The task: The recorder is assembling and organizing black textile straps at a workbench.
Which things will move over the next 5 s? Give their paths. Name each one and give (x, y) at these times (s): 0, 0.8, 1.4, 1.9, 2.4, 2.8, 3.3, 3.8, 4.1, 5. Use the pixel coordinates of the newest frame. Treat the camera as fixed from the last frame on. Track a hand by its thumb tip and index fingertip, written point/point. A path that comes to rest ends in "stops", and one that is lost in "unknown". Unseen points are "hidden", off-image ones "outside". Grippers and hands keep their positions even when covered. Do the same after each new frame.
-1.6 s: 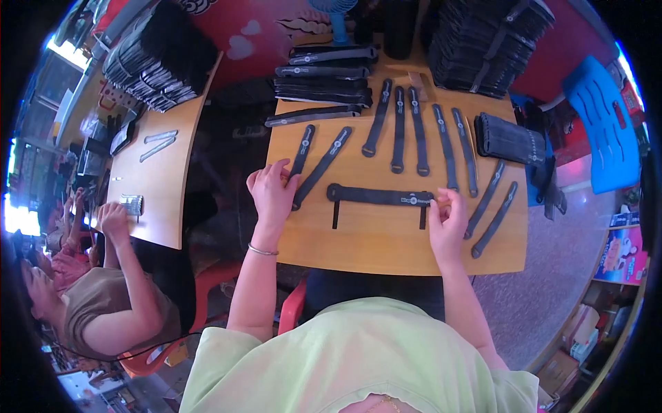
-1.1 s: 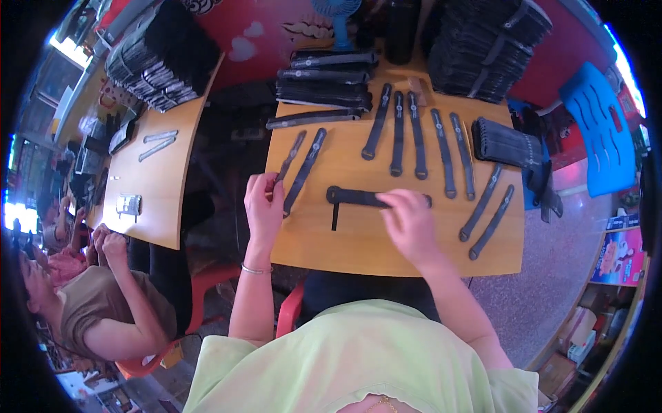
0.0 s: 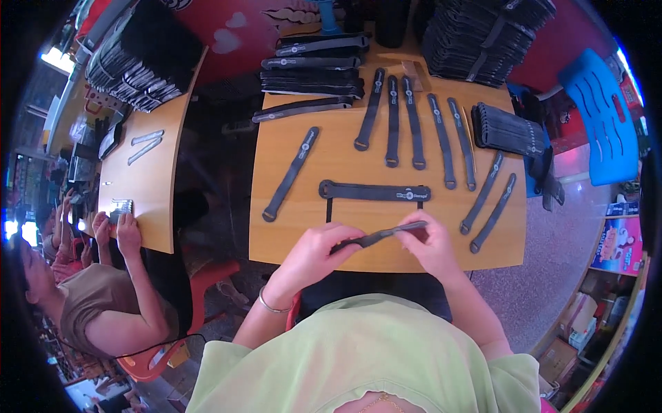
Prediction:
black strap with white logo: (376, 236) (378, 207) (376, 202) stops
left hand: (356, 242)/(360, 231) (327, 204)/(330, 194) (322, 193)/(321, 188) stops
right hand: (401, 230)/(398, 222) (436, 204)/(437, 196) (433, 199)/(438, 193) (431, 198)/(439, 192) stops

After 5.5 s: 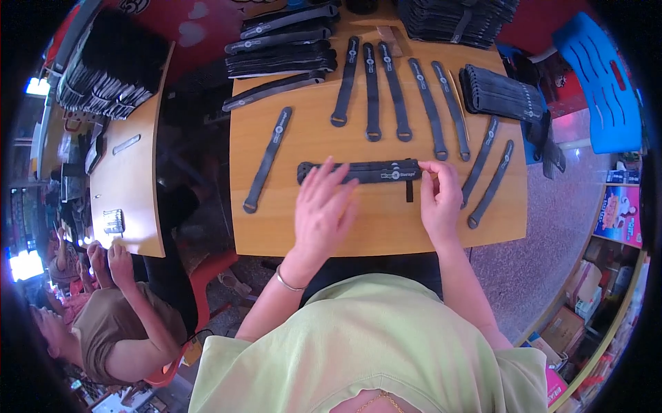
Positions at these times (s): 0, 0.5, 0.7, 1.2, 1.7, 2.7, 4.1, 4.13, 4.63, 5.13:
black strap with white logo: (267, 160) (267, 160) (267, 160) (263, 165) (342, 208) (365, 190) (358, 185) stops
left hand: (354, 197)/(353, 176) (379, 211)/(368, 175) (372, 212)/(366, 176) (257, 184)/(248, 177) (304, 214)/(301, 211) (309, 188)/(310, 181) (302, 180)/(300, 178) stops
right hand: (430, 173)/(427, 163) (408, 190)/(394, 175) (406, 190)/(393, 175) (417, 179)/(415, 163) (373, 233)/(376, 183) (426, 180)/(430, 173) (418, 176)/(429, 172) stops

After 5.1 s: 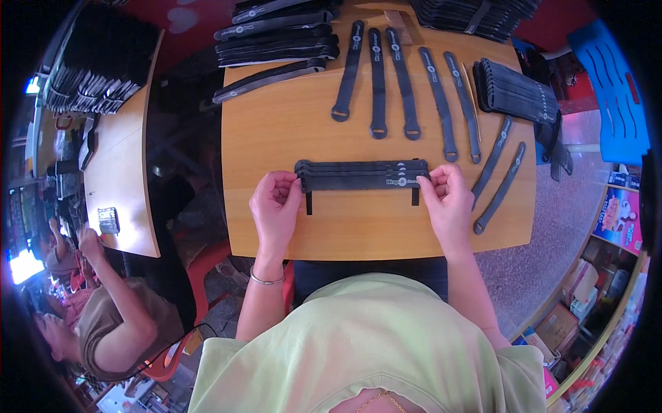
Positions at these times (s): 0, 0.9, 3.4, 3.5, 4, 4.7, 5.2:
black strap with white logo: (503, 188) (503, 188) (503, 188) (503, 188) (503, 188) (505, 191) (474, 207)
right hand: (424, 176)/(436, 173) (423, 176)/(437, 174) (422, 175)/(437, 172) (422, 176)/(437, 171) (430, 175)/(440, 165) (510, 190)/(529, 177) (470, 205)/(470, 196)

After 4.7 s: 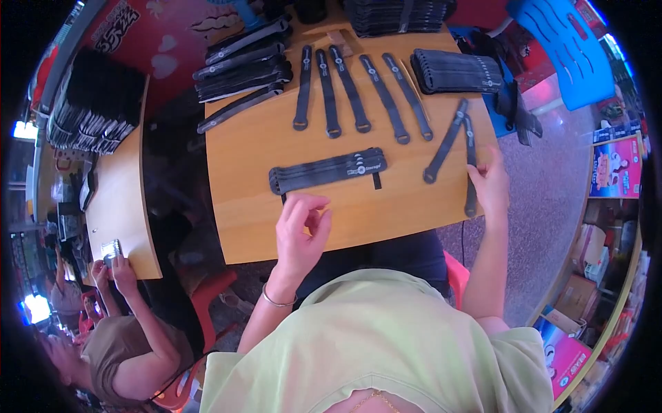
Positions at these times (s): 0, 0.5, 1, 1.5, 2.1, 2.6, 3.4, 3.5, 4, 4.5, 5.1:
black strap with white logo: (472, 165) (436, 180) (441, 199) (435, 210) (332, 198) (349, 217) (331, 186) stops
black strap with white logo: (447, 144) (437, 146) (443, 161) (434, 163) (456, 161) stops
left hand: (328, 210)/(326, 201) (381, 225)/(381, 204) (417, 227)/(416, 205) (412, 237)/(414, 235) (300, 243)/(309, 237) (315, 238)/(317, 231) (279, 200)/(282, 190) (279, 200)/(281, 190) (278, 192)/(277, 188) stops
right hand: (477, 163)/(492, 146) (432, 179)/(431, 171) (430, 202)/(432, 180) (439, 184)/(445, 157) (461, 163)/(463, 151) (402, 193)/(400, 187) (392, 176)/(395, 169) (394, 175)/(395, 166) stops

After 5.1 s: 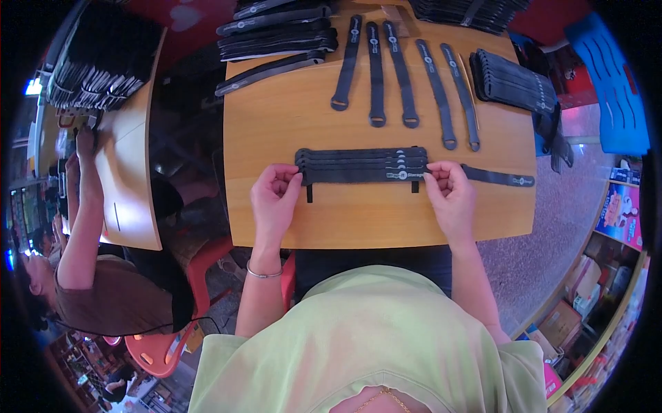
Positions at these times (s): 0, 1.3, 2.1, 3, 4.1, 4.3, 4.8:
right hand: (429, 173)/(434, 165) (428, 172)/(435, 167) (421, 173)/(434, 167) (416, 171)/(429, 164) (486, 194)/(499, 179) (435, 250)/(439, 236) (359, 314)/(354, 302)

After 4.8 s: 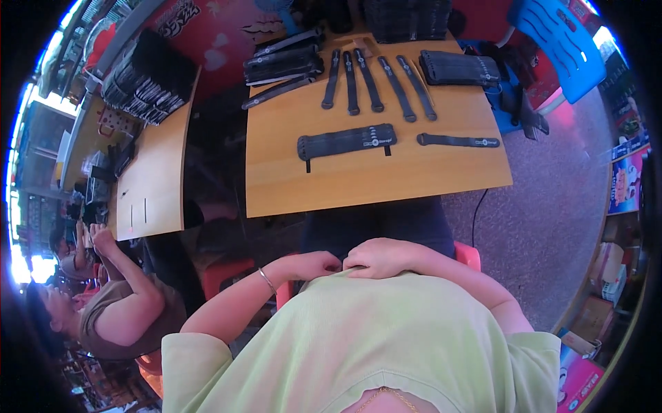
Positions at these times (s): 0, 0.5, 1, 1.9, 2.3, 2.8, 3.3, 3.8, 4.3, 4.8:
black strap with white logo: (459, 141) (459, 141) (459, 141) (459, 141) (459, 141) (459, 141) (459, 141) (456, 152) (372, 184) (352, 171)
left hand: (345, 274)/(344, 275) (353, 278)/(356, 269) (354, 276)/(362, 272) (356, 275)/(364, 274) (358, 276)/(365, 275) (358, 277)/(366, 275) (354, 279)/(364, 273) (360, 257)/(364, 263) (331, 179)/(327, 161) (313, 175)/(317, 166)
right hand: (354, 274)/(351, 269) (357, 284)/(354, 276) (360, 281)/(358, 270) (363, 285)/(352, 275) (366, 285)/(356, 273) (368, 283)/(359, 273) (371, 243)/(371, 232) (466, 155)/(467, 144) (389, 179)/(383, 172) (400, 161)/(392, 156)

